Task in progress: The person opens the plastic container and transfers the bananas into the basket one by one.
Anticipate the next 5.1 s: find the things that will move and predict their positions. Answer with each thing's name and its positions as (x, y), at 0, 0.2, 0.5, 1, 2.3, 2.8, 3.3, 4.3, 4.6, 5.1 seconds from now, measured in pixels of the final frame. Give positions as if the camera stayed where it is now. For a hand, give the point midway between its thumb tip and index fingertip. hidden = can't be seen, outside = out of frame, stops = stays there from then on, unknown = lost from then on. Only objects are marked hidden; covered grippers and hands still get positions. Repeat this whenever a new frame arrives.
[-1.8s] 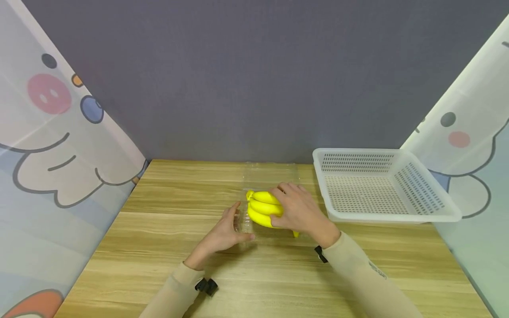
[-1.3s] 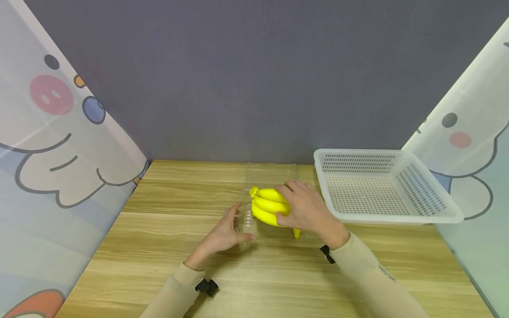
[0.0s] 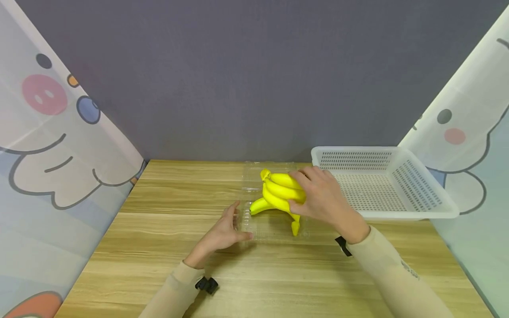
bunch of yellow bananas: (285, 192) (290, 189) (297, 184) (305, 179) (334, 171) (345, 169) (356, 168) (375, 173) (380, 176) (387, 182)
right hand: (293, 190) (296, 187) (303, 182) (313, 175) (341, 167) (351, 165) (363, 164) (380, 167) (387, 170) (394, 176)

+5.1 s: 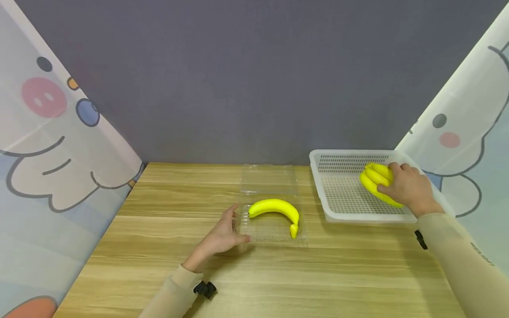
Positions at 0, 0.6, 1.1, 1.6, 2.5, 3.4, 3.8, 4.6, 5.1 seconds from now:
bunch of yellow bananas: (384, 185) (386, 192) (389, 194) stops
right hand: (392, 179) (392, 186) (395, 190) (398, 185) (378, 174) (352, 182) (340, 183) (311, 186) (295, 188)

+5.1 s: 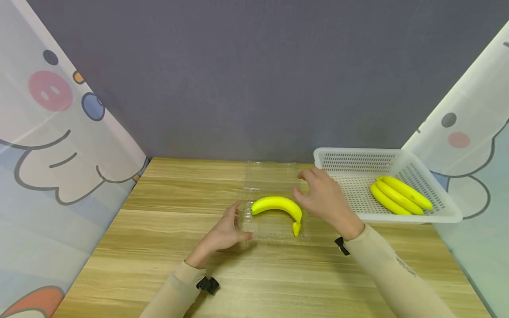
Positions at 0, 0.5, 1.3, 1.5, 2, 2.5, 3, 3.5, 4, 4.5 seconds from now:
single yellow banana: (282, 203) (282, 203) (282, 203) (282, 203) (281, 204) (280, 206) (277, 209) stops
right hand: (298, 186) (288, 187) (275, 194) (274, 197) (271, 202) (265, 206) (259, 215) stops

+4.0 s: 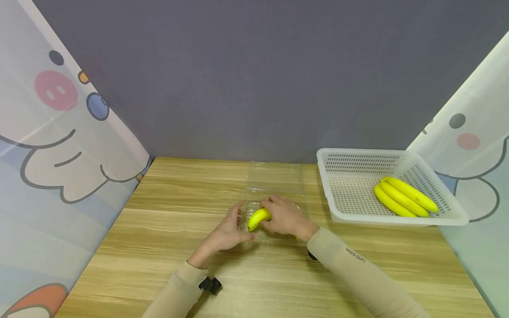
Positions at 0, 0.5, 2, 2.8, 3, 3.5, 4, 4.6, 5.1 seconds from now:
single yellow banana: (278, 214) (278, 211) (278, 201) (282, 190) (282, 188) (284, 185) (291, 179) (303, 173) (312, 171)
right hand: (259, 221) (260, 218) (265, 203) (270, 192) (270, 191) (274, 188) (281, 180) (295, 174) (306, 173)

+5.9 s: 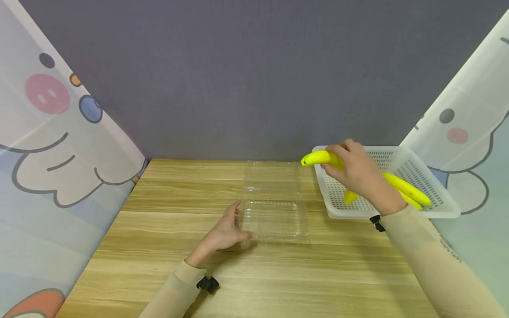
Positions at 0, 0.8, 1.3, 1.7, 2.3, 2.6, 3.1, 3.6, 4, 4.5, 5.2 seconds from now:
single yellow banana: (334, 160) (348, 153) (355, 154) (361, 158) (365, 165) (365, 168) (365, 173) (364, 177) (362, 180) (357, 184) (357, 186)
right hand: (329, 160) (344, 151) (352, 151) (358, 155) (362, 163) (362, 167) (360, 172) (359, 177) (358, 180) (355, 183) (354, 176)

